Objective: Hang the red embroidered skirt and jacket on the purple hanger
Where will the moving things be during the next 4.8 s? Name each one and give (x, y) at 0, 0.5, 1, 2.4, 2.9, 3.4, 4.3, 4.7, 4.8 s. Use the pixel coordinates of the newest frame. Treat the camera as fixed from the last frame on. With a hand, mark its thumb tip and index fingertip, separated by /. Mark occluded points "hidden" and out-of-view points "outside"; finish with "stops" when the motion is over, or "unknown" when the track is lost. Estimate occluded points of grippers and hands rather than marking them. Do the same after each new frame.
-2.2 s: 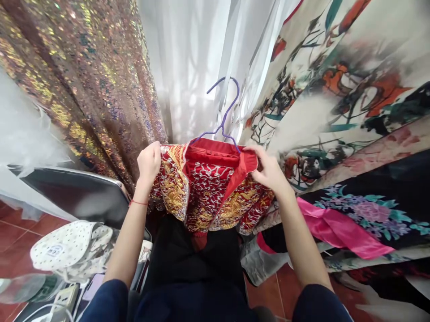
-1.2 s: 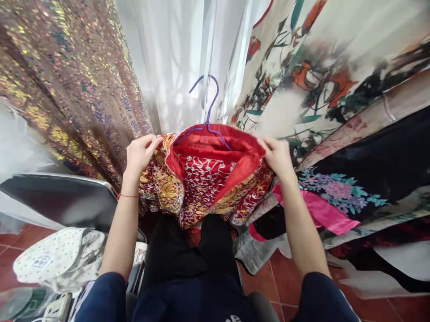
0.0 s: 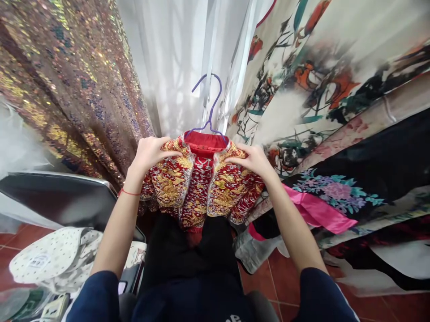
red and gold embroidered jacket: (200, 179) (199, 178) (198, 178) (199, 169) (201, 169) (203, 166) stops
left hand: (182, 155)/(165, 154) (190, 175)/(173, 168) (185, 177)/(183, 179) (180, 213)/(182, 212) (185, 219)/(186, 220) (193, 224)/(189, 229) (195, 228)/(192, 219) (191, 227)/(188, 219) (191, 227)/(189, 219)
right hand: (226, 162)/(232, 157) (216, 165)/(225, 146) (217, 157)/(214, 150) (198, 215)/(198, 217) unknown

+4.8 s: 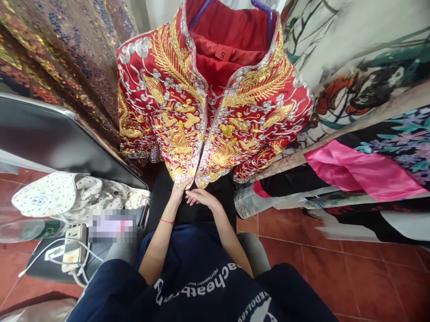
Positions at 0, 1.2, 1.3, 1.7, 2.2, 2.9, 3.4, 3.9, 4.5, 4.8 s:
red and gold embroidered jacket: (210, 107) (211, 107) (209, 106) (209, 108) (208, 110) (206, 115) (203, 118) (205, 118) (203, 110) (201, 114)
left hand: (191, 179)/(189, 171) (196, 183)/(191, 177) (197, 183)/(192, 176) (193, 187)/(185, 190) (199, 167)/(200, 165) (199, 163)/(199, 161) (190, 145)/(189, 147) (123, 52)/(123, 50) (155, 21)/(155, 31) (151, 32)/(158, 59)
right hand: (186, 189)/(189, 192) (197, 172)/(196, 180) (198, 166)/(197, 173) (200, 162)/(197, 169) (199, 154)/(195, 163) (204, 85)/(194, 108) (203, 91)/(200, 114) (293, 95)/(292, 92) (280, 70)/(278, 67) (275, 64)/(261, 87)

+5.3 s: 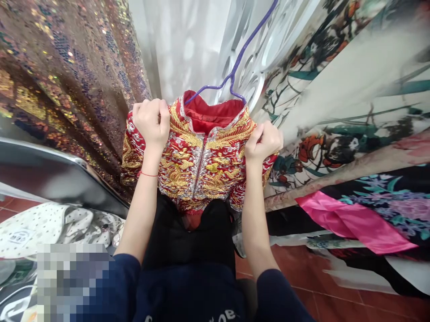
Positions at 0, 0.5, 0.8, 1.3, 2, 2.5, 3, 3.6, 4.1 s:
red and gold embroidered jacket: (202, 159) (199, 167) (199, 175) (202, 184) (204, 181) (204, 183) (204, 177) (207, 172) (207, 165)
left hand: (163, 102)/(164, 114) (168, 111)/(166, 126) (168, 117)/(164, 131) (172, 130)/(167, 139) (170, 129)/(168, 138) (167, 133)/(168, 137) (168, 130)/(169, 136) (208, 144)/(180, 123) (192, 156)/(174, 124)
right hand: (261, 124)/(248, 132) (264, 132)/(252, 142) (261, 139)/(260, 132) (205, 161)/(206, 160) (221, 166)/(213, 154) (214, 158)/(208, 156) (210, 144)/(199, 153) (214, 145)/(200, 159) (210, 153)/(199, 167)

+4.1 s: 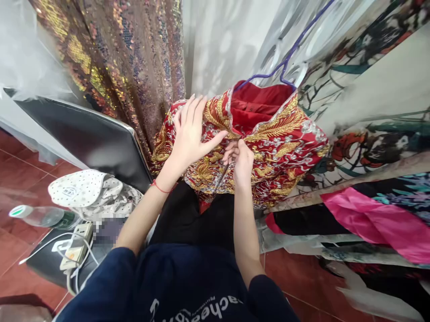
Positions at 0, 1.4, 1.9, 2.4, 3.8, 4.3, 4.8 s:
red and gold embroidered jacket: (236, 148) (221, 151) (209, 155) (206, 154) (207, 152) (235, 150) (237, 143)
right hand: (242, 135)/(228, 149) (234, 147)/(222, 157) (232, 149)/(222, 156) (229, 149)/(223, 155) (231, 149)/(223, 155) (232, 143)/(223, 152) (234, 140)/(222, 152)

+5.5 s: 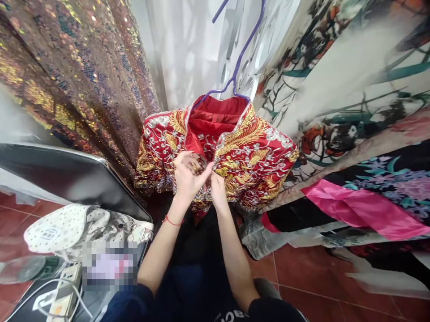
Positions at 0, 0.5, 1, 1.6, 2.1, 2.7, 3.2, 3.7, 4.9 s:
red and gold embroidered jacket: (216, 157) (214, 155) (213, 153) (215, 154) (214, 157) (241, 167) (283, 175) (328, 207) (217, 241)
red skirt with silver embroidery: (210, 143) (210, 143) (210, 143) (210, 143) (210, 143) (201, 173) (208, 172) (220, 165) (241, 170)
left hand: (211, 162)/(191, 149) (204, 173)/(197, 184) (194, 185)/(190, 194) (180, 181)/(180, 196) (190, 159)/(176, 141) (172, 126)/(161, 128) (166, 124)/(154, 127) (168, 133)/(159, 124) (187, 227)/(205, 233)
right hand: (209, 168)/(205, 183) (205, 181)/(202, 193) (201, 192)/(198, 203) (200, 200)/(201, 201) (215, 145)/(240, 128) (250, 142)/(257, 131) (341, 150)/(325, 152) (345, 205)/(318, 186) (253, 220)/(267, 182)

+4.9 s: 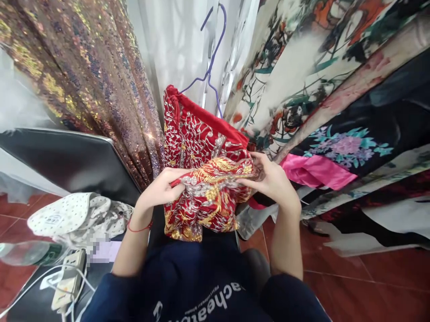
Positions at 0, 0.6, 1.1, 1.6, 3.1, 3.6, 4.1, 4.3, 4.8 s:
red and gold embroidered jacket: (207, 197) (183, 245) (149, 150) (83, 133) (126, 85) (55, 162) (37, 156) (78, 149) (51, 148)
left hand: (183, 185)/(197, 189) (173, 206)/(170, 195) (104, 151)/(119, 143) (97, 159)/(98, 159) (46, 158)/(64, 152) unknown
right hand: (234, 180)/(245, 154) (182, 201)/(181, 191) unknown

